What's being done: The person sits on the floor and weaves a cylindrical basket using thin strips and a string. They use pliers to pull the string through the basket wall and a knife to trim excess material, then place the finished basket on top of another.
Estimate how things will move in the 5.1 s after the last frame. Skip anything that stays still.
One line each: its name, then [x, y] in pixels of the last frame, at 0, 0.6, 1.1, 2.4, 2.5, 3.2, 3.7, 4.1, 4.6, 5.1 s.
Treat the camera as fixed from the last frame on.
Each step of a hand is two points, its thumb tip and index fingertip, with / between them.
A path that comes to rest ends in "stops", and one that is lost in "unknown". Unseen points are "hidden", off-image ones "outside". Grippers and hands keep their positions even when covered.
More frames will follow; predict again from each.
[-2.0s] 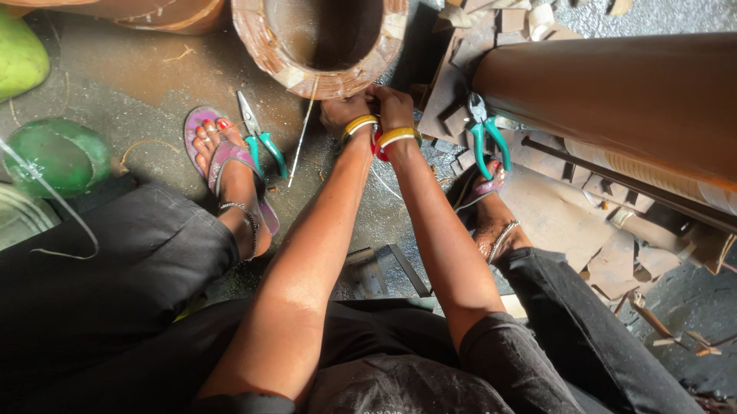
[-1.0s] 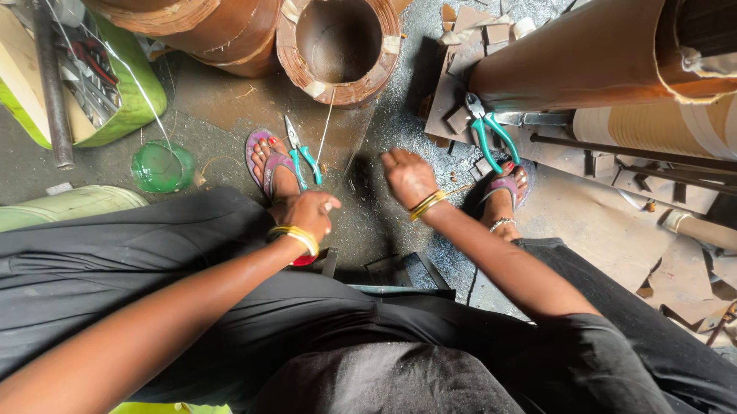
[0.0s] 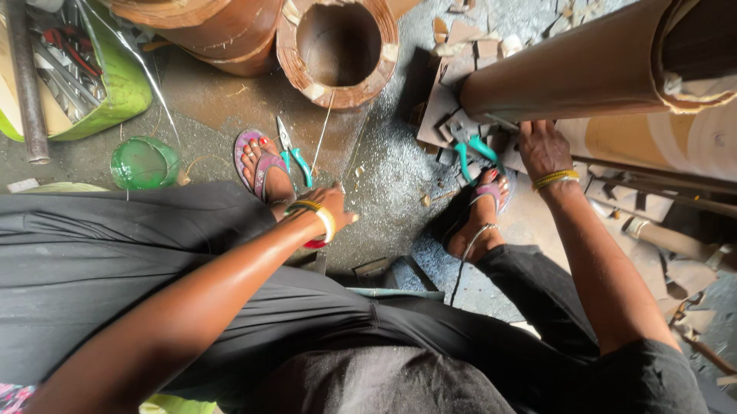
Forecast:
metal knife: [502, 122] [377, 144] [370, 135] hidden hidden [357, 158] [352, 181] [448, 134] [476, 124] [475, 120]
left hand: [353, 215]/[335, 188] [354, 142]/[363, 129] [347, 139]/[358, 141] [343, 166]/[350, 173] [342, 168]/[350, 175] [335, 170]/[345, 177] [336, 188]/[339, 188] [375, 120]/[377, 122] [290, 237]/[288, 246] [270, 250]/[260, 257]
right hand: [523, 130]/[520, 109] [389, 154]/[390, 150] [371, 128]/[368, 125] [387, 134]/[386, 130] [386, 139]/[384, 137] [374, 151]/[366, 146] [371, 183]/[368, 177] [461, 147]/[463, 131] [497, 137]/[503, 120] [438, 171]/[467, 163]

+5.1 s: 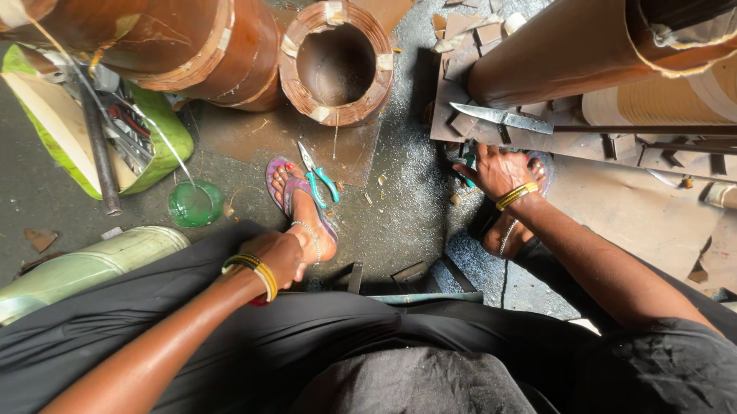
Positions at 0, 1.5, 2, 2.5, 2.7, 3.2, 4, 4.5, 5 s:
brown cylindrical coil with white lead wire: [138, 34] [113, 34] outside [268, 102] stops
brown cylindrical coil tied with string: [234, 55] [234, 55] [234, 55] [234, 55] [234, 55] [234, 55] [153, 30] [94, 16] outside
left hand: [299, 270]/[290, 277] outside [372, 81]/[348, 36] [205, 56]/[153, 6] [160, 7]/outside [293, 74]/[288, 21] [117, 48]/[77, 35] outside outside
right hand: [456, 169]/[488, 155] [459, 218]/[441, 191] [468, 178]/[455, 160] [448, 169]/[424, 146] [438, 170]/[438, 161] [432, 165]/[432, 151] [453, 195]/[467, 190] [366, 134]/[354, 88] outside

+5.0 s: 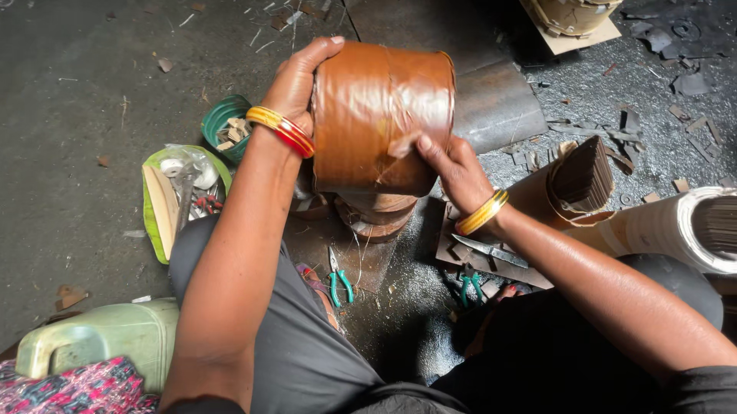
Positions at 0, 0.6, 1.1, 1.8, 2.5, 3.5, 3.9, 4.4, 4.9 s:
brown cylindrical coil tied with string: [382, 118] [386, 132] [387, 133] [380, 120] [384, 108] [368, 150] [365, 141] [377, 137] [371, 142]
left hand: [336, 42]/[345, 51] [348, 76]/[334, 85] [376, 147]/[312, 70] [368, 92]/[326, 50] [359, 62]/[331, 43] [353, 106]/[329, 89] [381, 197]/[372, 132] [363, 171]/[358, 168] [351, 173]/[355, 163]
right hand: [423, 141]/[409, 147] [417, 121]/[406, 141] [413, 129]/[405, 143] [407, 147]/[411, 121] [400, 125]/[409, 85] [408, 105]/[411, 121] [407, 115]/[404, 131] [406, 123]/[401, 129] [405, 126]/[398, 129]

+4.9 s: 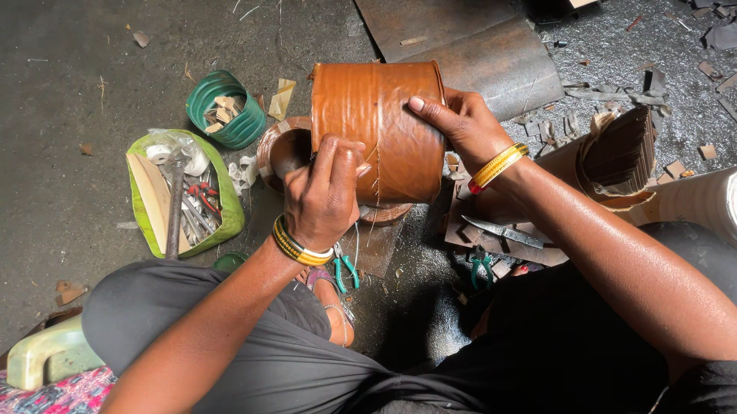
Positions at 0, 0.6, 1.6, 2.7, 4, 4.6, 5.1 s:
brown cylindrical coil tied with string: [378, 133] [378, 146] [379, 176] [387, 167] [385, 119] [385, 116] [368, 138]
left hand: [352, 163]/[356, 152] [356, 164]/[348, 163] [341, 161]/[319, 170] [348, 135]/[366, 133] [319, 199]/[325, 213] [311, 203]/[309, 216] [320, 208]/[322, 213]
right hand: [414, 103]/[405, 106] [412, 137]/[408, 122] [412, 203]/[419, 151] [438, 176]/[433, 155] [430, 158]/[431, 121] [423, 150]/[427, 112] [474, 280]/[497, 276]

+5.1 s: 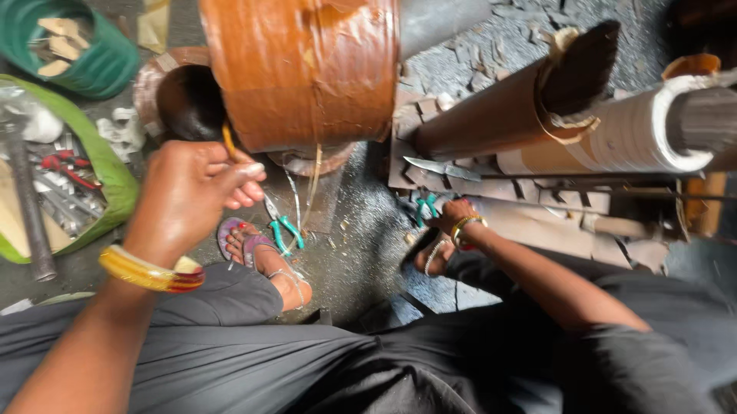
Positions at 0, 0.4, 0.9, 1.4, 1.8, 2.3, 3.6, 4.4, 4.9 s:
teal-handled cutting pliers: [426, 209] [417, 212] [301, 194] [248, 196] [251, 192] [301, 264] [443, 90] [427, 159] [402, 188]
brown cylindrical coil tied with string: [302, 69] [328, 38] [320, 38] [302, 33] [306, 36] [315, 33] [310, 9] [335, 39] [330, 34]
left hand: [254, 166]/[257, 172] [254, 157]/[253, 171] [232, 165]/[240, 179] [231, 169]/[235, 186] [235, 172]/[240, 187] [240, 148]/[241, 157] [386, 38]/[339, 1] [311, 117]/[296, 100] [287, 142]/[277, 161]
right hand: [421, 217]/[441, 209] [402, 210]/[410, 211] [329, 218]/[331, 207] [285, 212]/[293, 189] [282, 211]/[289, 207] [336, 271]/[338, 259] [402, 114]/[420, 100] [422, 172]/[436, 166] [396, 211]/[385, 211]

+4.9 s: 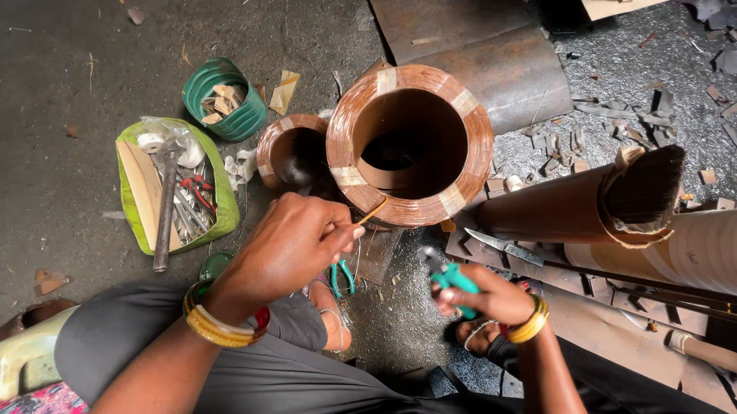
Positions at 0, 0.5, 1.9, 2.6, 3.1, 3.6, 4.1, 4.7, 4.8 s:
teal-handled cutting pliers: [449, 279] [381, 255] [476, 234] [476, 191] [502, 142] [480, 142] [486, 148] [500, 141] [501, 138]
brown cylindrical coil tied with string: [410, 145] [410, 145] [379, 147] [395, 135] [390, 125] [388, 93] [392, 94] [399, 95] [399, 91]
left hand: [355, 228]/[344, 240] [358, 237]/[345, 252] [364, 81]/[388, 1] [422, 74]/[435, 60] [464, 178]/[436, 165] [438, 119]/[430, 117] [445, 110]/[439, 108] [454, 111]/[446, 104] [455, 101]/[448, 92]
right hand: [442, 296]/[431, 292] [377, 273]/[361, 266] [467, 211]/[468, 192] [434, 181]/[446, 178] [471, 134]/[469, 136] [448, 138]/[451, 125] [453, 146]/[460, 138] [468, 138]/[482, 121] [471, 137]/[483, 121]

